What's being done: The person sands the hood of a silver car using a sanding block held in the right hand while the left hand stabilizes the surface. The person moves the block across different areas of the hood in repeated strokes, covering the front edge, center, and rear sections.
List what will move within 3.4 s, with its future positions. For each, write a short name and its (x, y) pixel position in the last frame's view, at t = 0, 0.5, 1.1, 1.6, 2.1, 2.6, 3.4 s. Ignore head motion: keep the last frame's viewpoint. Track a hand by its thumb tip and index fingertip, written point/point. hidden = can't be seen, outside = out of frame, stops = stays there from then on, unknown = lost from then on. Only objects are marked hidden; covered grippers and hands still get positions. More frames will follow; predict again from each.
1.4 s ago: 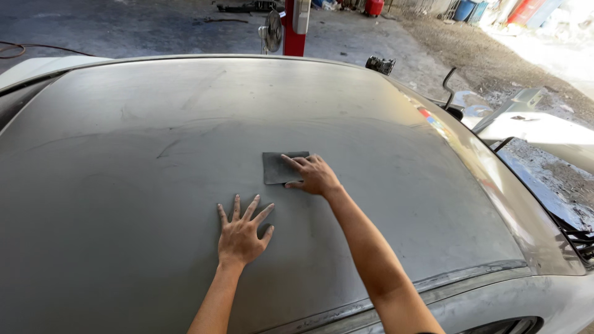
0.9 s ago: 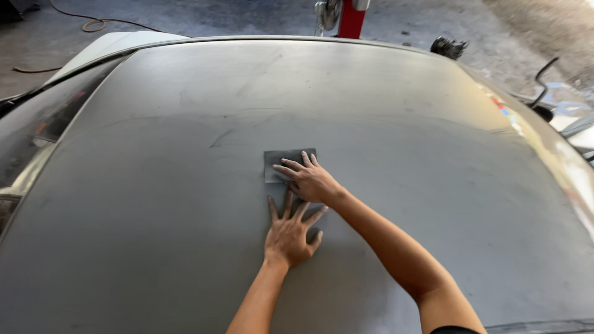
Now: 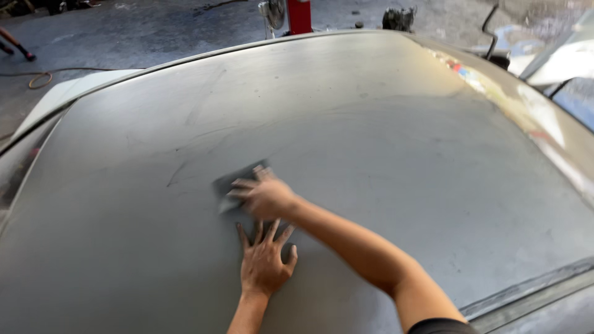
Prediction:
dark gray sanding pad: (244, 186) (237, 191) (228, 163) (263, 151) (291, 137) (302, 129) (260, 169)
right hand: (253, 201)/(238, 186) (243, 212)/(232, 199) (236, 175)/(229, 164) (263, 167)/(253, 152) (271, 165)/(261, 150) (281, 139)/(281, 121) (257, 189)/(249, 174)

